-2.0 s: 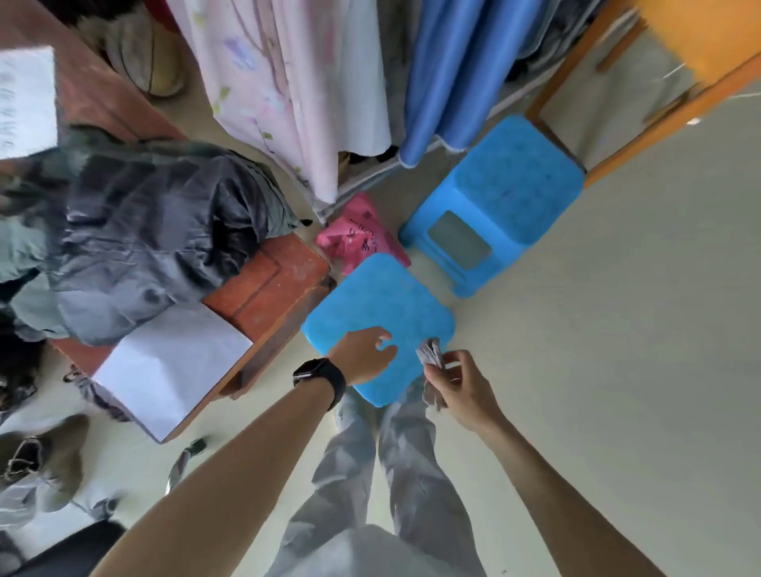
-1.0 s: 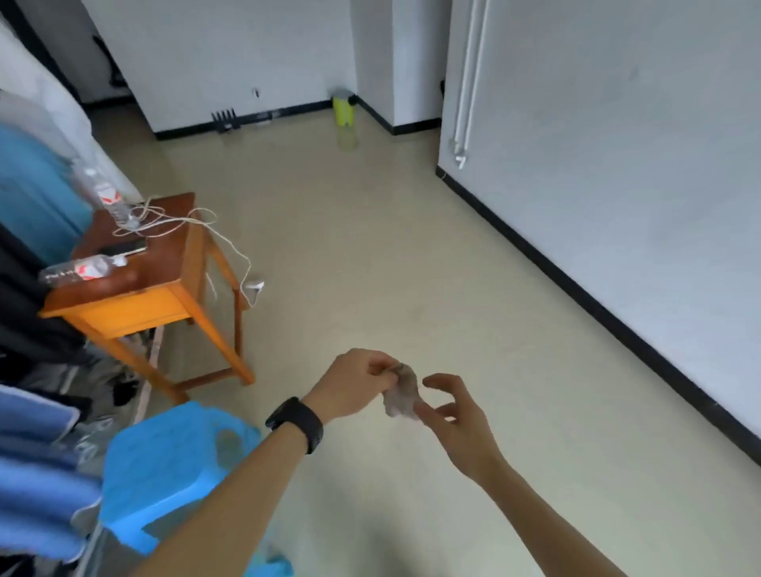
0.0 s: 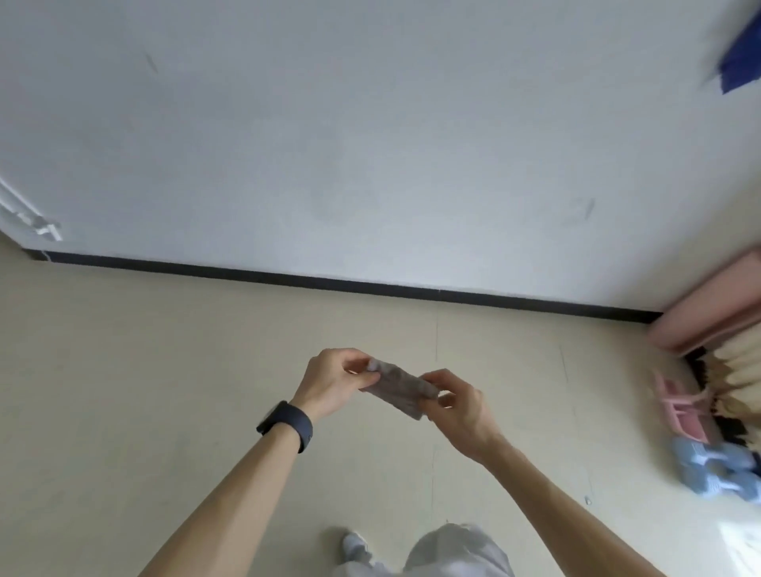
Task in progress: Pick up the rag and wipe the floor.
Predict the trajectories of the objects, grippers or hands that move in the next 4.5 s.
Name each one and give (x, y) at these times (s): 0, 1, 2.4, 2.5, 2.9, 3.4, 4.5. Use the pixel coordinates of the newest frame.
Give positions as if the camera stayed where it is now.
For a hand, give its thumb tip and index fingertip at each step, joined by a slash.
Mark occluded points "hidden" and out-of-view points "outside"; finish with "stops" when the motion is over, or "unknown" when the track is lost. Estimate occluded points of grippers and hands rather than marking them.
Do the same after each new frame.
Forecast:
small grey rag: (400, 388) (462, 298) (497, 405) (507, 404) (481, 395) (485, 373) (512, 322)
left hand: (379, 376)/(379, 370) (433, 276)/(433, 270) (462, 372)/(473, 361) (468, 372)/(478, 359) (470, 374)/(479, 358) (470, 363)/(477, 357) (453, 330)/(457, 319)
right hand: (427, 403)/(416, 390) (472, 304)/(467, 304) (496, 411)/(498, 408) (505, 413)/(509, 409) (475, 403)/(486, 396) (485, 383)/(491, 374) (510, 330)/(518, 325)

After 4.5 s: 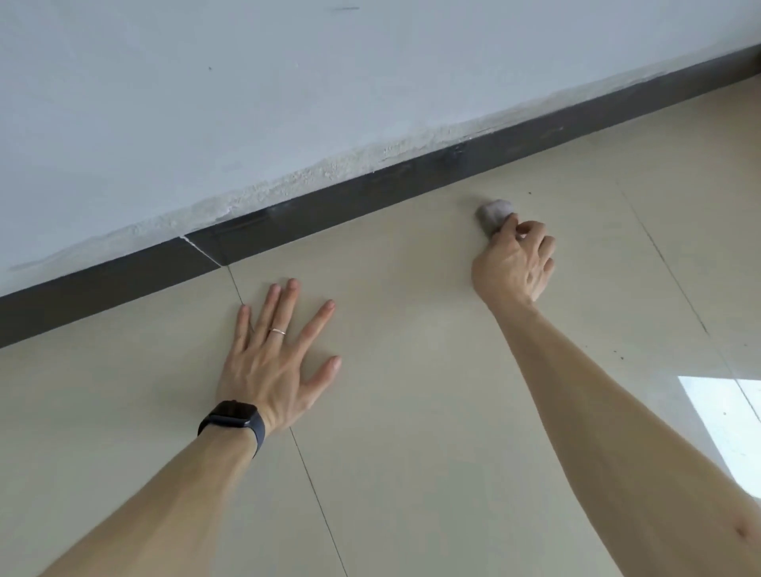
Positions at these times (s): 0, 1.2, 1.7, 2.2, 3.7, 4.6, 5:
small grey rag: (497, 218) (365, 381) (447, 463) outside (336, 365) (251, 279) (251, 486)
left hand: (331, 358)/(324, 301) (311, 346)/(311, 297) (311, 349)/(309, 302) (421, 530)/(431, 472) (152, 527)/(84, 455) stops
right hand: (503, 251)/(517, 219) (389, 398)/(371, 360) (478, 507)/(464, 448) outside (345, 399)/(353, 363) (270, 306)/(266, 276) (276, 498)/(255, 470)

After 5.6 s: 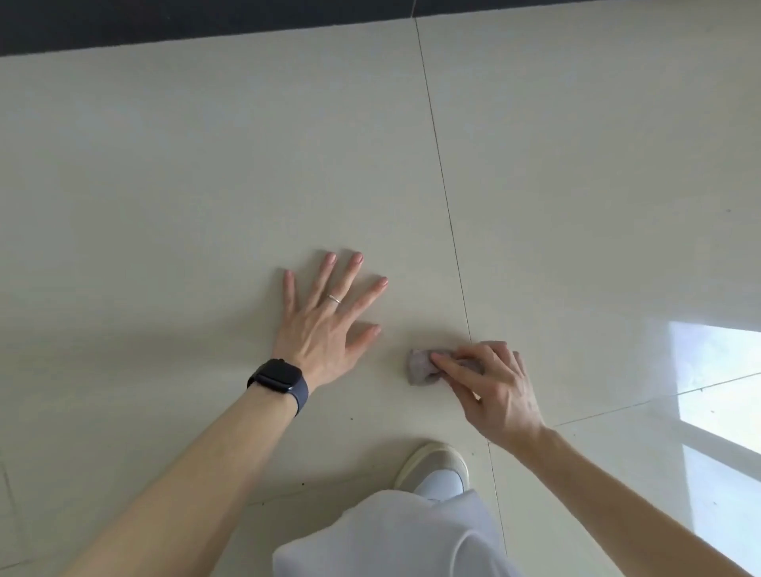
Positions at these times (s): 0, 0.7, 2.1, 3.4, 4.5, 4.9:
small grey rag: (433, 366) (334, 331) (239, 107) (286, 431) (252, 184) (252, 108)
left hand: (373, 328)/(378, 279) (280, 274)/(273, 231) (259, 267)/(229, 214) (200, 334)/(188, 293) (157, 313)/(143, 271) (110, 228)/(64, 183)
right hand: (451, 371)/(436, 356) (353, 322)/(334, 315) (277, 139)/(257, 89) (344, 424)/(286, 419) (299, 226)/(258, 172) (284, 149)/(261, 95)

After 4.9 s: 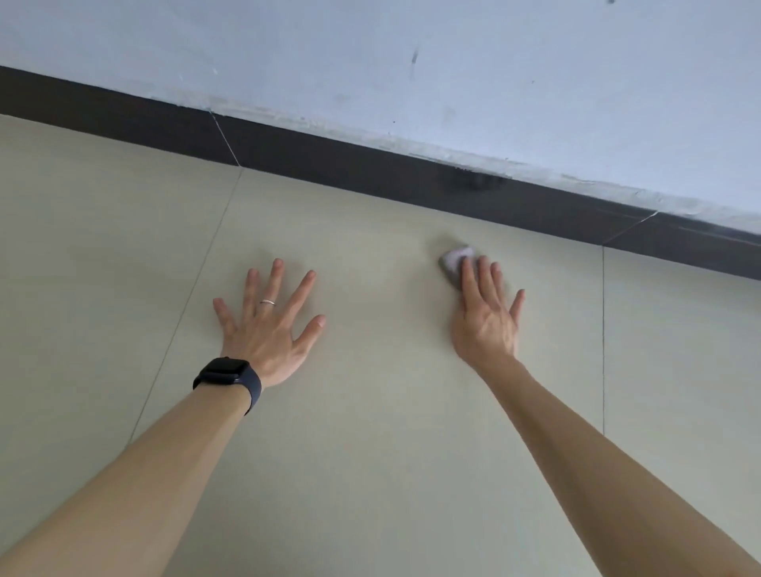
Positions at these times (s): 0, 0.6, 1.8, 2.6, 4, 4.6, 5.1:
small grey rag: (460, 267) (326, 295) outside (307, 458) (287, 185) (254, 209) (148, 371)
left hand: (320, 315)/(308, 271) (314, 305)/(303, 264) (236, 396)/(273, 350) (213, 379)/(255, 351) (144, 238)/(160, 197) (141, 232)/(157, 192) (119, 327)/(142, 280)
right hand: (473, 304)/(471, 261) (339, 328)/(336, 291) outside (285, 499)/(321, 462) (284, 230)/(296, 184) (255, 251)/(259, 203) (152, 413)/(153, 361)

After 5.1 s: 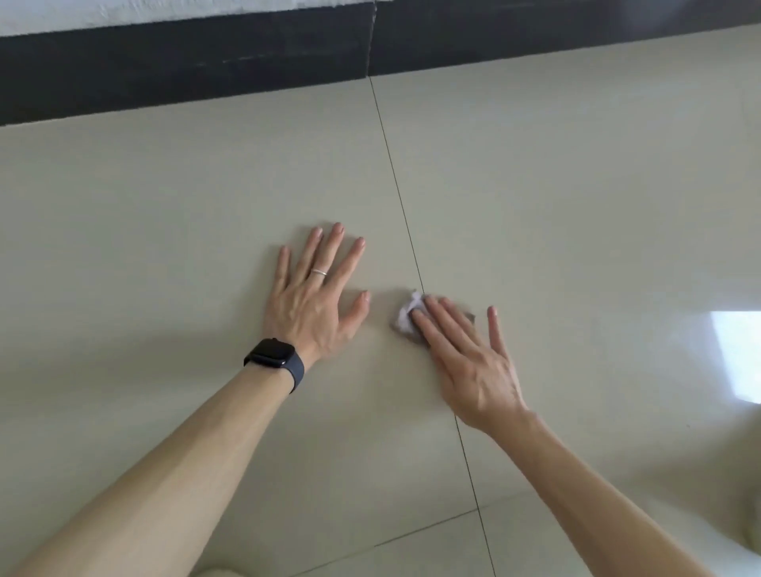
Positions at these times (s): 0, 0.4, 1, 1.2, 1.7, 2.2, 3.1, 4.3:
small grey rag: (420, 318) (371, 436) (346, 241) (271, 335) (260, 202) (254, 125) (223, 331) (224, 323)
left hand: (360, 296)/(353, 244) (357, 296)/(352, 247) (209, 310)/(188, 263) (194, 288)/(173, 240) (180, 228)/(158, 180) (178, 227)/(156, 178) (174, 228)/(156, 182) (117, 353)/(92, 308)
right hand: (448, 348)/(426, 305) (420, 451)/(375, 424) (376, 289)/(352, 232) (325, 364)/(276, 326) (282, 238)/(261, 196) (268, 162)/(263, 118) (276, 345)/(216, 328) (270, 362)/(224, 318)

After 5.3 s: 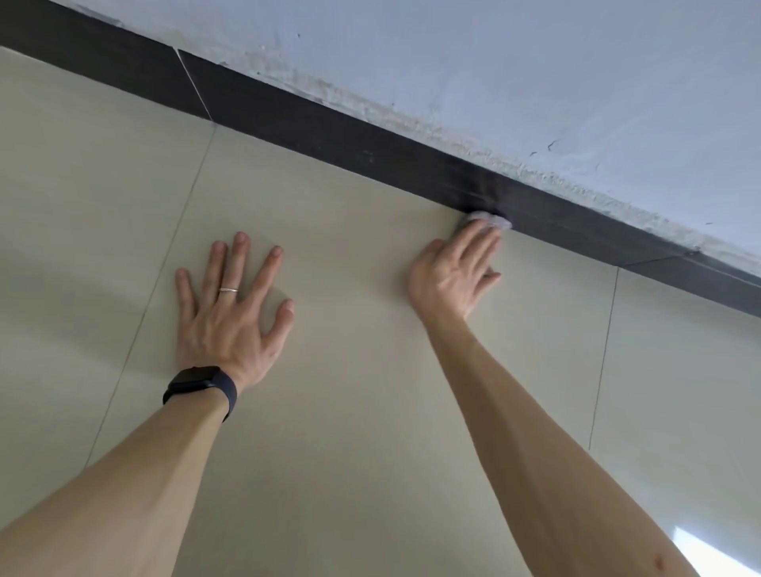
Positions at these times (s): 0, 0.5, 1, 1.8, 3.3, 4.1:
small grey rag: (487, 224) (329, 265) (291, 454) outside (343, 185) (297, 288)
left hand: (284, 303)/(271, 250) (284, 303)/(273, 250) (279, 300)/(266, 249) (129, 529)/(98, 482) (178, 318)/(152, 267) (181, 306)/(153, 257)
right hand: (449, 249)/(487, 227) (360, 312)/(333, 261) (350, 477)/(290, 456) outside (304, 218)/(345, 181) (289, 331)/(300, 276)

